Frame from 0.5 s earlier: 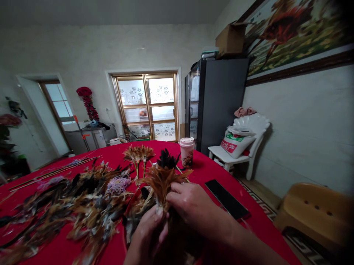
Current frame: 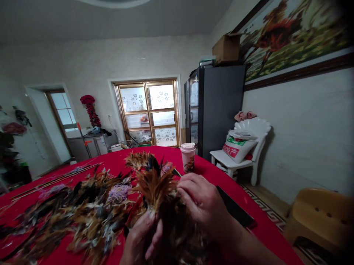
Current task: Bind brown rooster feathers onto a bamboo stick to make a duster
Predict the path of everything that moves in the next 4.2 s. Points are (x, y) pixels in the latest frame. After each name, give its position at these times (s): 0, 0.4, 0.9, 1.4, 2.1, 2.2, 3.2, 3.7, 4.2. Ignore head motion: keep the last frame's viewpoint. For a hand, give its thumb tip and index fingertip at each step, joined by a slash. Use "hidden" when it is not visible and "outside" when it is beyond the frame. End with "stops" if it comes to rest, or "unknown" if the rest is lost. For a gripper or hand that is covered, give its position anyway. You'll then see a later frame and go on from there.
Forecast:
feather duster on bamboo stick: (154, 191) (151, 188) (163, 191) (166, 189) (168, 191) (169, 191) (167, 190) (163, 191) (164, 190)
left hand: (160, 212)/(161, 236) (155, 215)/(160, 213) (158, 216)/(159, 215) (158, 220)/(162, 204) (155, 219)/(156, 209) (157, 219)/(156, 209) unknown
right hand: (180, 190)/(177, 194) (163, 224)/(153, 223) (166, 222)/(158, 232) (166, 215)/(161, 222) (157, 212)/(151, 214) (159, 207)/(155, 207) (162, 202)/(162, 203) (163, 209)/(167, 226) (165, 208)/(166, 227)

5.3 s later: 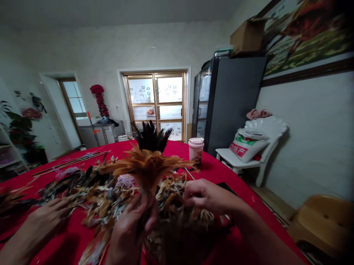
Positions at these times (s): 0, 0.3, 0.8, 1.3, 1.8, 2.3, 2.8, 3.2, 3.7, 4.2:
feather duster on bamboo stick: (148, 171) (146, 170) (145, 169) (143, 168) (144, 168) (151, 172) (165, 179) (166, 179) (160, 176) (155, 172)
brown rooster feather: hidden hidden hidden (179, 179) (179, 182) (185, 178) (182, 188) (180, 192) hidden hidden
thin binding thread: hidden hidden (164, 234) (162, 228) (163, 230) (168, 228) hidden hidden hidden (196, 243)
left hand: (148, 201)/(148, 220) (147, 197)/(148, 211) (146, 192)/(148, 215) (144, 190)/(148, 212) (148, 190)/(149, 211) (156, 193)/(156, 208) (165, 200)/(170, 218) (169, 203)/(173, 212) (164, 198)/(165, 213) (161, 196)/(166, 201)
right hand: (188, 205)/(187, 209) (182, 228)/(177, 227) (184, 204)/(177, 205) (181, 185)/(182, 189) (182, 185)/(182, 191) (182, 183)/(182, 183) (173, 195)/(175, 194) (170, 195)/(171, 195) (177, 179)/(172, 185) (176, 201)/(169, 207)

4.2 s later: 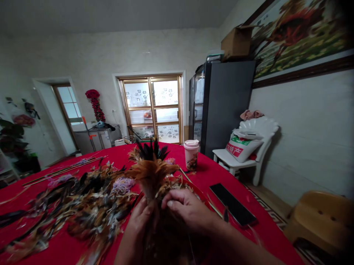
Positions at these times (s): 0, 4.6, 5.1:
feather duster on bamboo stick: (149, 177) (159, 182) (166, 188)
left hand: (155, 200)/(161, 205) (156, 202)/(160, 198) (165, 209)/(169, 204)
right hand: (170, 205)/(164, 211) (161, 204)/(156, 200) (164, 203)/(158, 203)

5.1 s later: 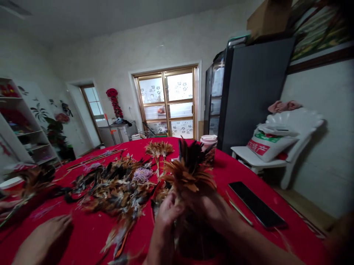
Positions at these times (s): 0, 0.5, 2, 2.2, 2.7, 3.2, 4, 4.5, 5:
feather duster on bamboo stick: (185, 180) (186, 179) (128, 152) (141, 151) (155, 157) (165, 168) (169, 172) (164, 168) (166, 172)
brown rooster feather: hidden hidden hidden hidden hidden hidden (192, 239) (188, 222) (181, 188)
left hand: (184, 199)/(187, 195) (184, 203)/(191, 215) (122, 179)/(127, 190) (142, 181)/(150, 193) (156, 179)/(161, 189) (168, 186)/(169, 196) (169, 187)/(172, 196) (168, 185)/(170, 194) (167, 186)/(169, 195)

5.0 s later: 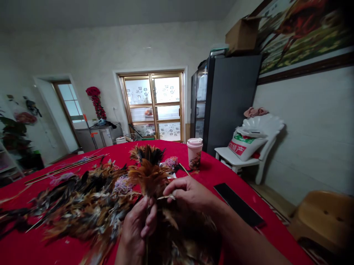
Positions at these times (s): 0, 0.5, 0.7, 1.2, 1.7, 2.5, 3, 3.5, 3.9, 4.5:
feather duster on bamboo stick: (149, 180) (152, 181) (153, 181) (155, 183) (159, 183) (160, 183) (157, 183) (152, 180) (148, 177) (164, 185)
brown rooster feather: (166, 198) (169, 195) (175, 193) (181, 182) (169, 198) (180, 191) hidden hidden hidden hidden
left hand: (150, 197)/(152, 207) (154, 198)/(156, 210) (155, 199)/(158, 208) (156, 200)/(159, 211) (160, 202)/(162, 213) (160, 203)/(166, 212) (164, 205)/(164, 219) (156, 202)/(155, 212) (151, 201)/(151, 210) (155, 210)/(154, 208)
right hand: (173, 196)/(165, 198) (178, 198)/(167, 198) (178, 198)/(166, 189) (171, 187)/(168, 190) (159, 198)/(159, 207) (165, 195)/(164, 199) (164, 198)/(162, 199) (164, 192)/(160, 191) (165, 203)/(160, 206) (162, 207)/(157, 216)

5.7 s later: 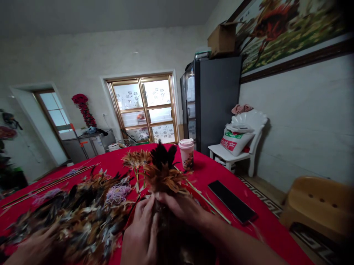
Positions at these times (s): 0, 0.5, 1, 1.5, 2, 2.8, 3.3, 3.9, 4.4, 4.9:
feather duster on bamboo stick: (164, 181) (157, 189) (160, 190) (162, 192) (145, 187) (142, 188) (135, 181) (126, 182) (128, 180) (125, 180)
left hand: (152, 216)/(156, 196) (158, 217)/(161, 223) (156, 218)/(163, 221) (158, 223)/(165, 230) (147, 212)/(153, 231) (147, 213)/(149, 217) (137, 210)/(140, 227) (133, 205)/(137, 216) (134, 203)/(139, 209) (132, 201)/(134, 213)
right hand: (158, 192)/(154, 199) (157, 204)/(153, 207) (159, 204)/(155, 202) (161, 207)/(161, 206) (157, 206)/(151, 206) (158, 209)/(154, 215) (175, 211)/(172, 216) (173, 259)/(165, 261) (169, 239)/(167, 242) (180, 215)/(177, 220)

